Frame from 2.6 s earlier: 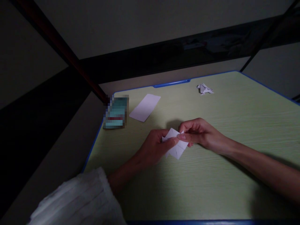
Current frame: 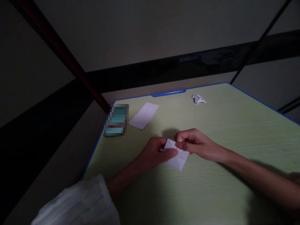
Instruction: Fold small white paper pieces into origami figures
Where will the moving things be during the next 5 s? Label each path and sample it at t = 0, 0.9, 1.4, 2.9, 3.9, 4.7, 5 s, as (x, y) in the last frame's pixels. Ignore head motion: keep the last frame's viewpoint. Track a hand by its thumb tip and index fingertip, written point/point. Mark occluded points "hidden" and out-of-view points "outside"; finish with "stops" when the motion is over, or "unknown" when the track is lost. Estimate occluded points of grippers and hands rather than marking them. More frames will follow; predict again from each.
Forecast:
partly folded white origami paper: (176, 154) (169, 141) (167, 139) (168, 144) (169, 147) (166, 144) (166, 145)
left hand: (179, 151)/(174, 154) (174, 141)/(172, 142) (172, 141)/(171, 143) (172, 146)/(172, 147) (174, 146)/(174, 151) (172, 142)/(171, 147) (173, 142)/(172, 147)
right hand: (174, 146)/(185, 151) (174, 142)/(180, 137) (171, 141)/(174, 141) (176, 146)/(177, 149) (178, 149)/(176, 153) (182, 147)/(173, 151) (181, 147)/(174, 151)

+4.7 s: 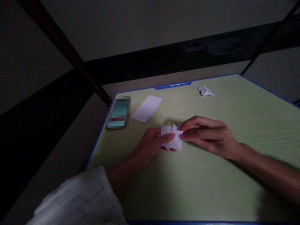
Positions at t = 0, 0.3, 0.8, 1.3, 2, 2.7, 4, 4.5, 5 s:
partly folded white origami paper: (172, 137) (172, 138) (169, 133) (168, 131) (168, 131) (171, 134) (177, 142) (176, 140) (179, 140)
left hand: (178, 135)/(176, 140) (179, 135)/(177, 140) (174, 131)/(172, 137) (172, 129)/(173, 136) (172, 128)/(173, 135) (176, 133)/(177, 140) (180, 141)/(179, 142) (180, 139)/(181, 142) (182, 138)/(183, 141)
right hand: (189, 141)/(180, 144) (188, 141)/(180, 144) (185, 133)/(181, 132) (177, 131)/(179, 135) (177, 134)/(179, 135) (175, 136)/(182, 140) (186, 142)/(193, 148) (187, 134)/(190, 147) (184, 135)/(192, 146)

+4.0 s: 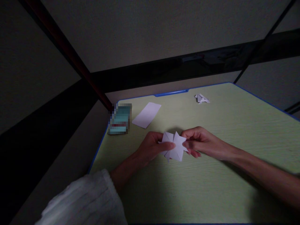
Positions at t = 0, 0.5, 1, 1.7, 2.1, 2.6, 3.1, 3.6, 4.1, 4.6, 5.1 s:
partly folded white origami paper: (174, 146) (172, 145) (175, 144) (182, 143) (177, 138) (177, 143) (182, 153) (177, 134) (173, 138) (172, 138) (172, 140)
left hand: (176, 146)/(175, 147) (176, 143)/(177, 146) (178, 142)/(180, 146) (179, 144)/(179, 152) (170, 133)/(168, 143) (181, 144)/(181, 146) (187, 155)/(177, 164) (176, 142)/(174, 140) (160, 141)/(176, 139) (164, 145)/(177, 149) (165, 142)/(174, 145)
right hand: (181, 147)/(188, 152) (182, 139)/(185, 151) (180, 140)/(187, 150) (183, 131)/(188, 142) (180, 132)/(184, 144) (176, 138)/(180, 146) (181, 144)/(184, 155) (183, 135)/(189, 137) (180, 142)/(175, 145) (177, 152)/(174, 150) (174, 141)/(172, 145)

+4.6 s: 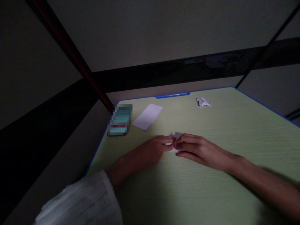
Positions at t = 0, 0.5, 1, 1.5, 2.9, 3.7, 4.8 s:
left hand: (166, 149)/(179, 154) (166, 145)/(175, 149) (163, 147)/(180, 150) (166, 148)/(179, 150) (167, 147)/(180, 147) (163, 147)/(177, 149) (161, 145)/(175, 151)
right hand: (179, 157)/(175, 155) (176, 145)/(174, 149) (176, 143)/(177, 147) (176, 143)/(177, 147) (179, 144)/(177, 145) (183, 146)/(177, 152) (190, 146)/(177, 150)

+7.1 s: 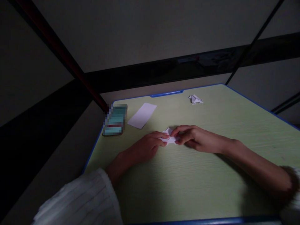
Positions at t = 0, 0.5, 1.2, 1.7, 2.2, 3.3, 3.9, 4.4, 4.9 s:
partly folded white origami paper: (169, 136) (168, 136) (165, 132) stops
left hand: (158, 144)/(168, 149) (157, 143)/(168, 148) (159, 136)/(157, 132) (158, 136)/(157, 132) (159, 133)/(160, 132) (162, 135)/(167, 136) (163, 136)/(168, 133) (160, 135)/(164, 130) (160, 138)/(167, 136)
right hand: (184, 141)/(176, 150) (182, 141)/(168, 145) (172, 156)/(162, 138) (173, 153)/(164, 138) (172, 151)/(163, 138) (173, 151)/(165, 141) stops

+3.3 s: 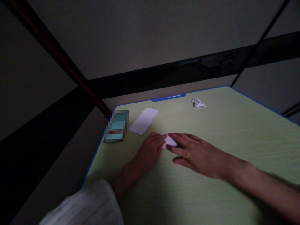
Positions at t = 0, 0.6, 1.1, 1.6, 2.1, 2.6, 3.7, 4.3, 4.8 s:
partly folded white origami paper: (169, 142) (170, 141) (168, 142) (169, 141) (169, 142) (168, 141) (167, 143) (170, 144) (174, 147)
left hand: (164, 143)/(169, 143) (165, 144)/(170, 141) (162, 143)/(165, 137) (162, 146)/(169, 144) (161, 148)/(169, 145) (159, 153)/(167, 147) (160, 155)/(171, 151) (167, 162)/(173, 149) (170, 166)/(176, 152)

